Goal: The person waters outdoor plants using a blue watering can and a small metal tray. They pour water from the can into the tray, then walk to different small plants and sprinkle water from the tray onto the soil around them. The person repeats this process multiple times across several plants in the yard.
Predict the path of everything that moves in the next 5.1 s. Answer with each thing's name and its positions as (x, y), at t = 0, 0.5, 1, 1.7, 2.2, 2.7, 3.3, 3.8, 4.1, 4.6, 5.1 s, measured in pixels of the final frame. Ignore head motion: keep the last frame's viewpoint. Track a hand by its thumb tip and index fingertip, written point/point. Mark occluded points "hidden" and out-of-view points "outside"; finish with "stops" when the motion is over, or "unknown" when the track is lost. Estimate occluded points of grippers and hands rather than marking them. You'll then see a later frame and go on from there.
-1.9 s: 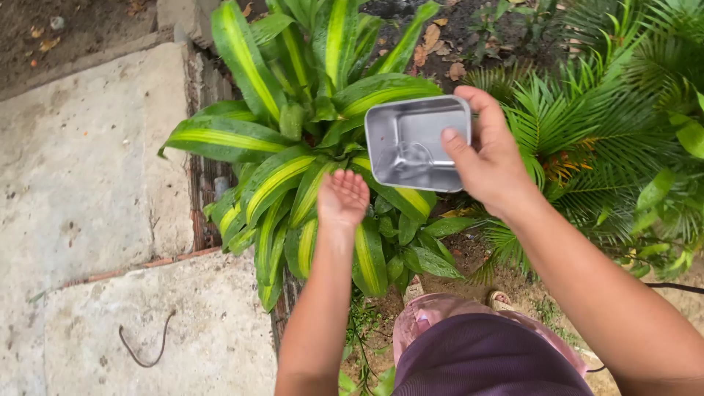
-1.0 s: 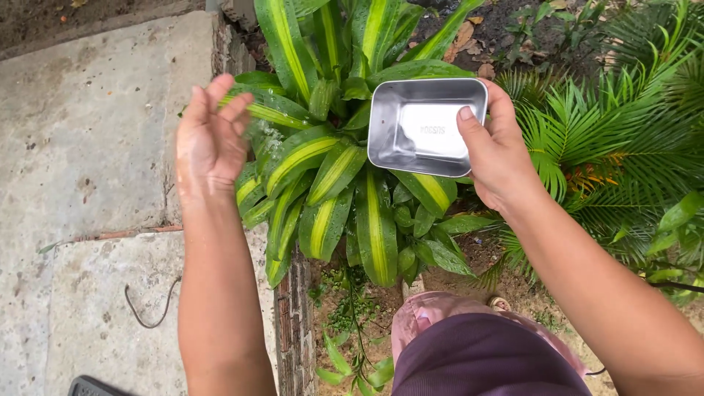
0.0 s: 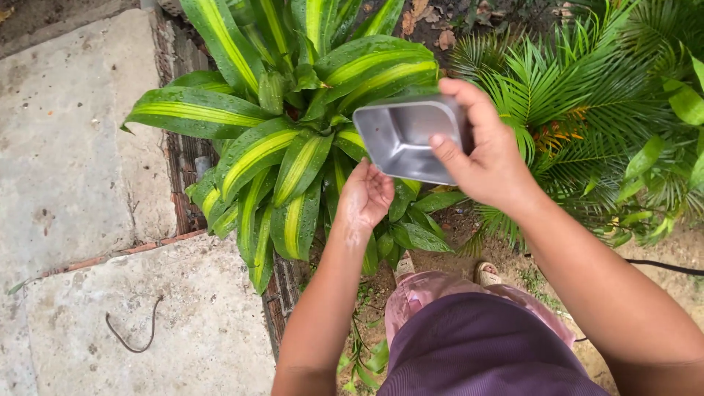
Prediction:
small rectangular metal tray: (410, 140) (456, 137) (372, 192) (410, 169) (432, 260) (405, 381) outside outside outside outside (354, 367)
left hand: (368, 159)/(378, 167) (322, 138)/(343, 133) (361, 170)/(379, 171) (337, 196)/(341, 184) (291, 391)/(281, 385) outside outside outside outside outside outside
right hand: (433, 139)/(444, 87) (481, 136)/(498, 91) (393, 222)/(380, 192) (431, 198)/(436, 154) (465, 246)/(468, 211) (426, 364)/(421, 343) outside outside outside/(356, 385) outside/(361, 366) (359, 362)/(366, 336)

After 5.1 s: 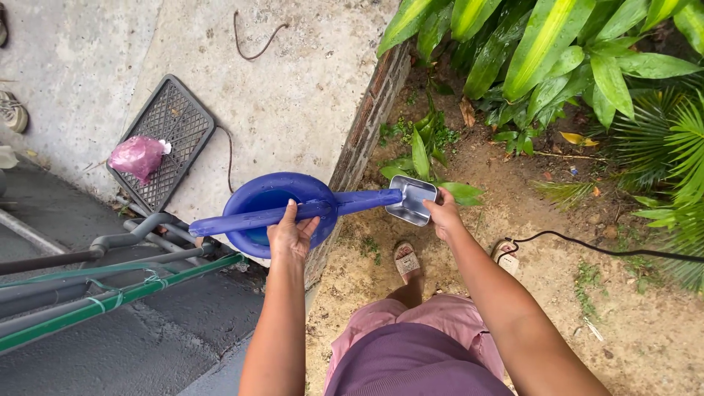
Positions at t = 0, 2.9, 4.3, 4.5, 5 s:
small rectangular metal tray: (412, 200) (639, 312) outside outside outside
left hand: (293, 198)/(289, 208) (585, 252)/(562, 230) outside outside outside
right hand: (423, 197)/(440, 185) (668, 348)/(680, 317) outside outside outside

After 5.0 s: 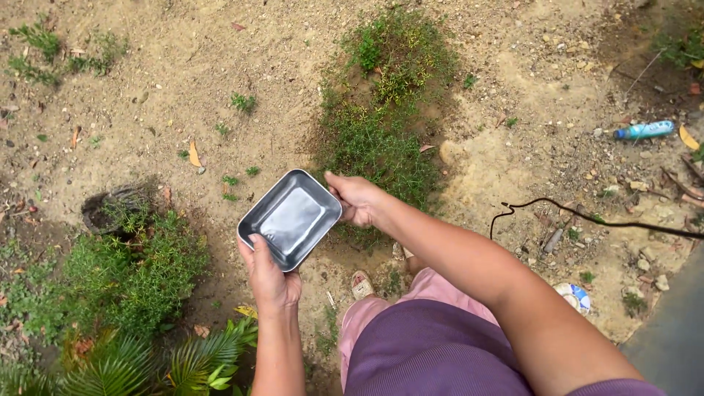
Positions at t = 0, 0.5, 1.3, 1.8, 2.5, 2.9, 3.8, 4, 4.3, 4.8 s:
small rectangular metal tray: (289, 220) (284, 220) (314, 216) (280, 257) (293, 253) (297, 258) (318, 239) (341, 227) (341, 226) (322, 229)
left hand: (251, 236)/(244, 225) (251, 238)/(250, 233) (280, 232)/(267, 225) (252, 279)/(252, 268) (263, 273)/(258, 263) (266, 278)/(254, 272) (286, 252)/(284, 243) (306, 236)/(294, 226) (308, 235)/(298, 226) (291, 242)/(292, 233)
right hand: (332, 171)/(334, 193) (327, 41)/(322, 47) (345, 175)/(346, 194) (259, 88)/(251, 100) (329, 115)/(326, 136) (326, 210)/(333, 229) (408, 141)/(402, 153) (385, 179)/(383, 194) (379, 173)/(387, 195) (364, 28)/(351, 40)

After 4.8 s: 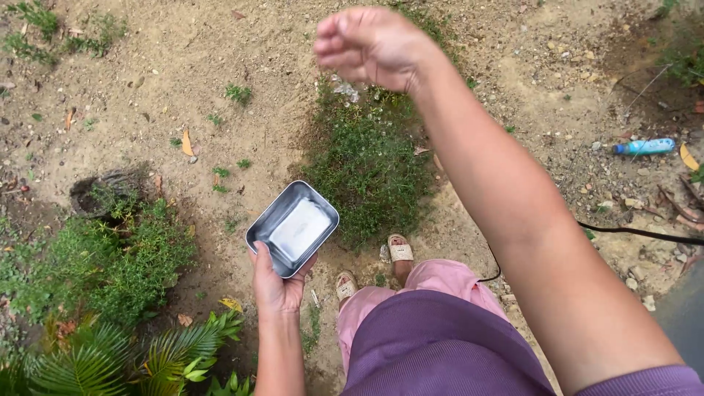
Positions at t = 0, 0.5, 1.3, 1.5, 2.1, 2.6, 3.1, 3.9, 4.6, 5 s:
small rectangular metal tray: (293, 229) (281, 239) (253, 287) (250, 297) (256, 293) (239, 311) (250, 305) (280, 276) (305, 239) (324, 222)
left hand: (258, 241)/(262, 230) (246, 255)/(249, 246) (220, 314)/(221, 303) (217, 326)/(217, 315) (222, 322)/(208, 311) (209, 344)/(213, 328) (218, 336)/(220, 323) (243, 291)/(235, 279) (268, 246)/(268, 238) (288, 226)/(276, 213)
right hand: (332, 23)/(320, 35) (338, 105)/(331, 120) (256, 208)/(258, 223) (238, 175)/(232, 187) (284, 240)/(292, 256) (218, 211)/(214, 227) (242, 177)/(241, 191) (323, 237)/(331, 252) (430, 118)/(419, 120) (370, 182)/(367, 198)

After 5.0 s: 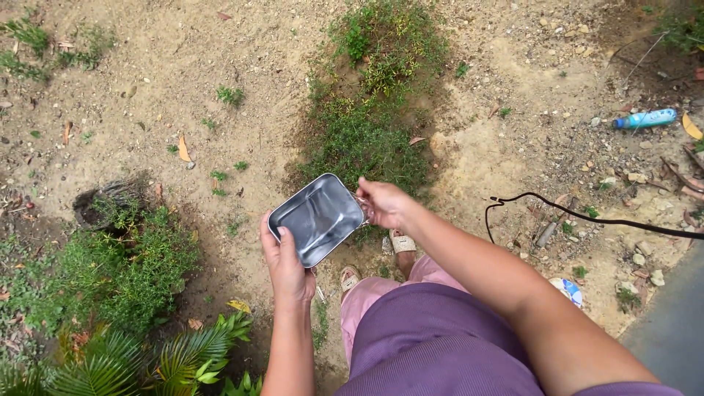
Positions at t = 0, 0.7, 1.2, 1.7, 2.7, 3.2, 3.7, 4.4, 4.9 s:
small rectangular metal tray: (316, 220) (292, 221) (295, 204) (280, 209) (290, 218) (280, 228) (294, 222) (286, 223) (267, 239)
left hand: (279, 227)/(268, 214) (258, 229)/(260, 220) (260, 211)/(252, 204) (244, 217)/(239, 209) (259, 228)/(245, 214) (245, 244)/(242, 233) (260, 235)/(258, 223) (256, 239)/(240, 227) (238, 261)/(229, 251)
right hand: (360, 177)/(358, 194) (312, 20)/(302, 28) (360, 142)/(353, 155) (310, 146)/(316, 167) (327, 179)/(321, 195) (307, 125)/(306, 138) (361, 119)/(354, 129) (317, 175)/(325, 196) (295, 106)/(290, 122)

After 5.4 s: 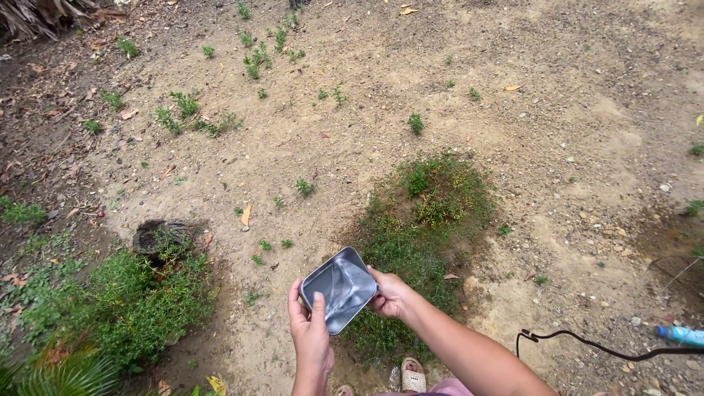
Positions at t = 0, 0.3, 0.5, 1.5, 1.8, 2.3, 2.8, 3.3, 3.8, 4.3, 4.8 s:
small rectangular metal tray: (339, 290) (313, 299) (301, 303) (322, 293) (304, 307) (320, 306) (309, 309) (294, 325) (333, 311) (400, 288) (453, 260)
left hand: (316, 296)/(296, 280) (282, 309)/(285, 299) (272, 315)/(276, 307) (295, 299)/(284, 288) (275, 314)/(274, 306) (291, 312)/(281, 304) (282, 318)/(269, 303) (264, 335)/(259, 328) (299, 313)/(306, 306) (358, 272)/(387, 276) (396, 270)/(412, 278)
right hand: (368, 271)/(359, 285) (347, 207)/(343, 222) (343, 177)/(334, 188) (354, 264)/(352, 283) (369, 203)/(363, 212) (391, 218)/(381, 229) (343, 282)/(340, 303) (335, 186)/(323, 192) (368, 260)/(357, 264) (422, 274)/(418, 259) (474, 257)/(480, 229)

